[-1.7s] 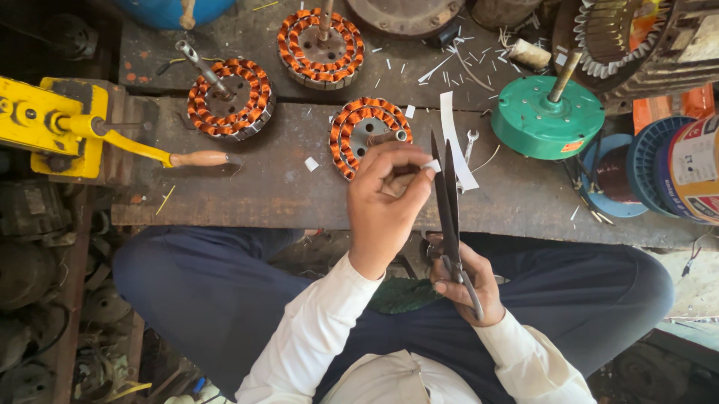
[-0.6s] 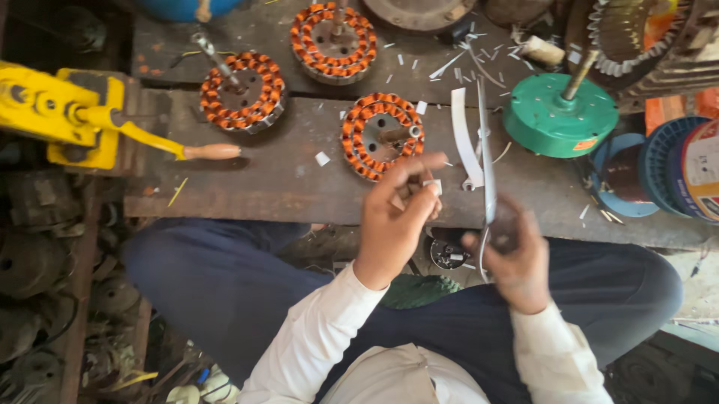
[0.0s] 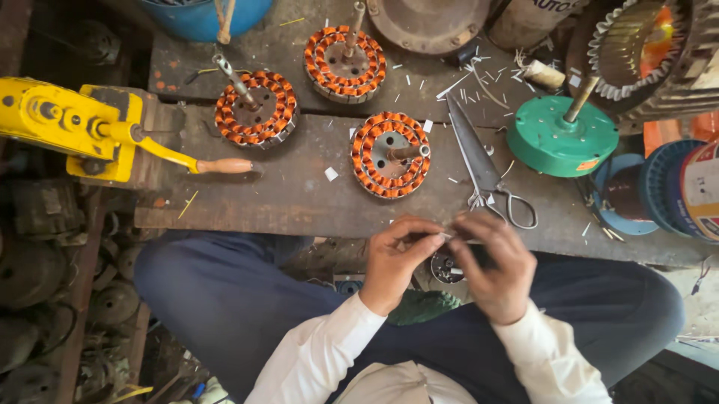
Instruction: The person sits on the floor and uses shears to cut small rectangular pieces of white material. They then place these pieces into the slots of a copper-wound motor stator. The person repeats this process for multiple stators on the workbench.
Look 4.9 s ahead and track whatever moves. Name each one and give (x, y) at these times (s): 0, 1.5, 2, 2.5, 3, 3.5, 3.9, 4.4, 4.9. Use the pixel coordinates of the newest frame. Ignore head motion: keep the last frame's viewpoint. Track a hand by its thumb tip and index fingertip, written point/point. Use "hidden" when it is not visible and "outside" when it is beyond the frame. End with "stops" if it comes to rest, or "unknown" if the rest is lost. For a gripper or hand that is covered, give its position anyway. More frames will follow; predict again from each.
copper-wound motor stator: (390, 154) (390, 154) (390, 154) (390, 154) (390, 154) (401, 153) (411, 162) (431, 159) (435, 160)
small white paper piece: (446, 236) (448, 248) (453, 259) (444, 265) (457, 275) (458, 201) (459, 141) (438, 182) (440, 192)
left hand: (437, 241)/(439, 229) (435, 248)/(439, 234) (445, 266)/(448, 251) (436, 259)/(434, 257) (447, 269)/(447, 265) (383, 131)/(364, 115) (404, 165)/(389, 142) (417, 189)/(416, 177) (424, 191)/(422, 184)
right hand: (457, 242)/(464, 222) (454, 253)/(458, 246) (463, 267)/(463, 259) (447, 277)/(456, 258) (454, 284)/(468, 271) (494, 234)/(499, 228) (469, 149)/(473, 138) (444, 187)/(447, 182) (442, 193)/(449, 196)

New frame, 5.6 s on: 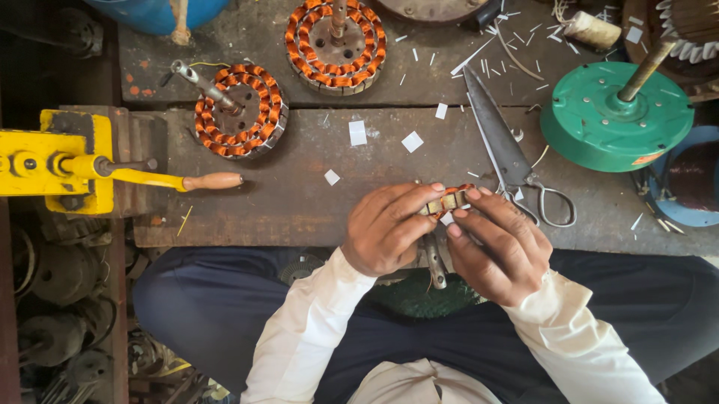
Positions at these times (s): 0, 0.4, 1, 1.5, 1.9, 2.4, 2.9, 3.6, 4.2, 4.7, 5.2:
large metal shears: (509, 158) (509, 158) (509, 158) (509, 158) (509, 158) (509, 158) (509, 158) (516, 172) (592, 235) (570, 236) (503, 270)
copper-wound motor stator: (443, 203) (443, 201) (444, 204) (432, 203) (428, 207) (432, 221) (429, 199) (382, 162) (372, 178) stops
long white paper strip: (485, 141) (485, 141) (485, 141) (485, 141) (485, 141) (485, 141) (485, 141) (485, 141) (485, 141) (492, 127) (528, 107)
left hand: (428, 215)/(427, 214) (426, 215)/(430, 211) (440, 217)/(430, 217) (441, 217)/(409, 187) (443, 214)/(407, 190) (452, 222)/(414, 206) (428, 216)/(415, 191) (353, 144)/(338, 126) (411, 256)/(413, 255) (520, 202)/(530, 183) (469, 190)/(467, 169)
right hand: (453, 216)/(452, 226) (456, 220)/(459, 218) (469, 222)/(452, 214) (446, 226)/(453, 183) (449, 218)/(458, 190) (457, 227)/(464, 205) (477, 211)/(480, 174) (521, 226)/(544, 173) (597, 306)/(589, 235) (576, 303)/(553, 241) (504, 336)/(478, 265)

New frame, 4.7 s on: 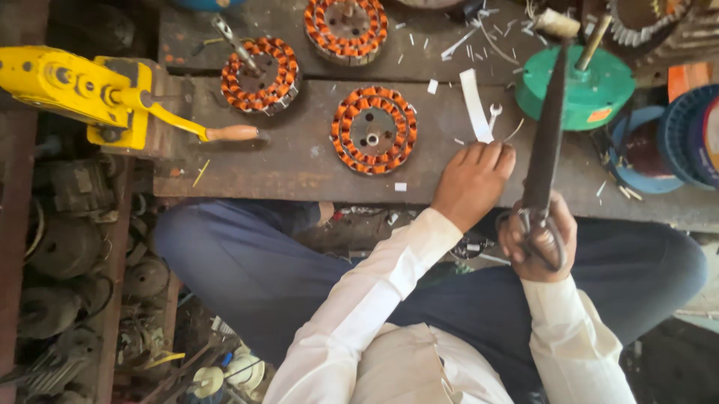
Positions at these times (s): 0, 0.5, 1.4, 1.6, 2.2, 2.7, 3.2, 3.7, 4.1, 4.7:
large metal shears: (539, 182) (486, 222) (473, 214) (473, 213) (471, 213) (472, 213) (482, 154) (477, 132) stops
long white paper strip: (475, 110) (499, 76) (486, 109) (470, 105) stops
small white paper piece: hidden hidden (452, 141) (452, 140) (452, 141) (451, 141) (424, 211) (417, 203) (405, 160) hidden
left hand: (500, 167)/(507, 150) (451, 132)/(449, 117) (449, 147)/(450, 135) (445, 146)/(447, 131) (447, 148)/(447, 133) (445, 147)/(447, 130) (419, 211)/(422, 199) (411, 207)/(414, 196) (361, 174)/(338, 113) (390, 170)/(358, 93)
right hand: (545, 231)/(527, 190) (486, 272)/(465, 223) (459, 265)/(458, 220) (459, 266)/(459, 219) (458, 266)/(457, 220) (457, 264)/(456, 221) (468, 183)/(492, 157) (421, 211)/(426, 199) (415, 165)/(417, 156) (411, 158)/(416, 148)

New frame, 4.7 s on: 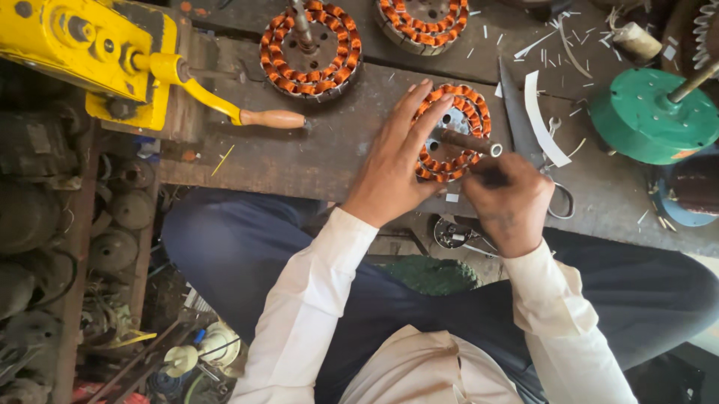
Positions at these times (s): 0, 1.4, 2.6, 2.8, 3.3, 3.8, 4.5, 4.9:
large metal shears: (526, 144) (526, 144) (526, 144) (526, 144) (521, 155) (631, 205) (610, 207) (594, 208)
long white paper strip: (537, 122) (537, 122) (537, 122) (537, 122) (537, 122) (537, 122) (543, 74) (552, 72)
left hand: (447, 185)/(446, 98) (448, 186)/(446, 97) (444, 191)/(441, 89) (441, 193)/(444, 86) (507, 251)/(510, 225) (580, 185)/(597, 155) (555, 142)/(564, 121) (566, 140)/(568, 129)
right hand: (472, 174)/(481, 165) (476, 170)/(485, 159) (475, 173)/(487, 160) (528, 185)/(543, 176) (544, 209)/(563, 173) (643, 285)/(644, 233) (655, 278)/(614, 222) (646, 275)/(594, 215)

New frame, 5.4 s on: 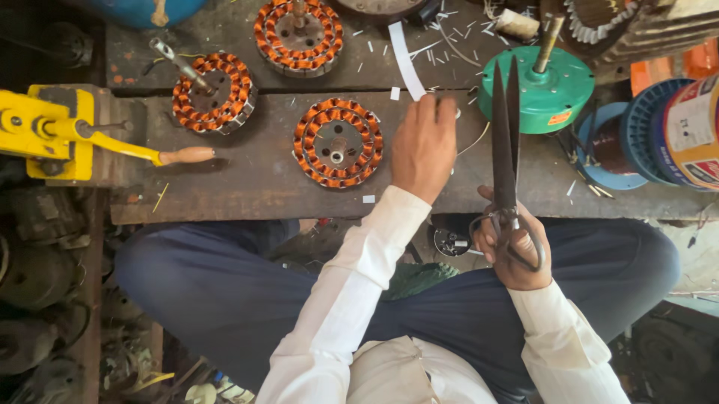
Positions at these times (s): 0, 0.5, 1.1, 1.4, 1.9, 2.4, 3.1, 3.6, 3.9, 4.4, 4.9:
large metal shears: (506, 185) (492, 194) (466, 196) (457, 192) (461, 194) (454, 196) (454, 201) (466, 182) (457, 145) (456, 136) (456, 136)
long white paper strip: (406, 65) (474, 87) (497, 111) (486, 99) (405, 89) stops
small white paper piece: hidden hidden hidden (430, 135) (425, 141) (422, 141) (424, 147) (422, 211) (421, 244) (396, 196) hidden
left hand: (448, 120)/(447, 100) (445, 102)/(443, 89) (440, 135)/(438, 123) (423, 139)/(423, 127) (419, 146)/(417, 133) (418, 147)/(416, 134) (415, 152)/(401, 125) (407, 214)/(413, 195) (416, 246)/(422, 235) (373, 211)/(371, 197) (353, 185)/(296, 111)
right hand: (528, 237)/(483, 191) (512, 245)/(473, 196) (454, 250)/(448, 201) (448, 248)/(442, 204) (447, 253)/(442, 206) (443, 256)/(438, 208) (447, 263)/(440, 211) (451, 221)/(476, 179) (454, 187)/(461, 156) (402, 205)/(406, 192) (376, 169)/(373, 161)

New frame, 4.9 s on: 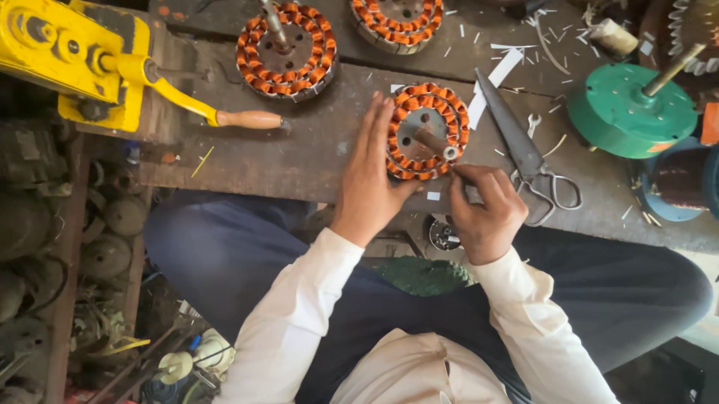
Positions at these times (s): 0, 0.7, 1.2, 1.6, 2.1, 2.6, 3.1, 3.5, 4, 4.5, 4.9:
large metal shears: (524, 151) (524, 151) (524, 151) (524, 151) (524, 151) (518, 151) (513, 152) (519, 150) (539, 151) (533, 157) (551, 203)
copper-wound motor stator: (426, 130) (422, 131) (421, 134) (419, 136) (420, 135) (415, 132) (430, 138) (468, 120) (489, 66) (477, 64) (477, 64)
left hand: (425, 189)/(390, 100) (419, 190)/(388, 100) (418, 194)/(389, 101) (418, 191)/(388, 101) (416, 192)/(383, 99) (412, 192)/(374, 107) (486, 182)/(468, 122) (490, 99)/(496, 80) (531, 32)/(538, 4) (491, 163)/(504, 132) (477, 160)/(493, 139)
right hand: (457, 178)/(459, 170) (451, 172)/(449, 162) (455, 167)/(465, 150) (453, 168)/(461, 162) (468, 179)/(480, 171) (543, 198)/(556, 190) (541, 196)/(561, 182) (545, 204)/(571, 175) (554, 200)/(587, 173) (541, 209)/(578, 175) (549, 258)/(574, 225)

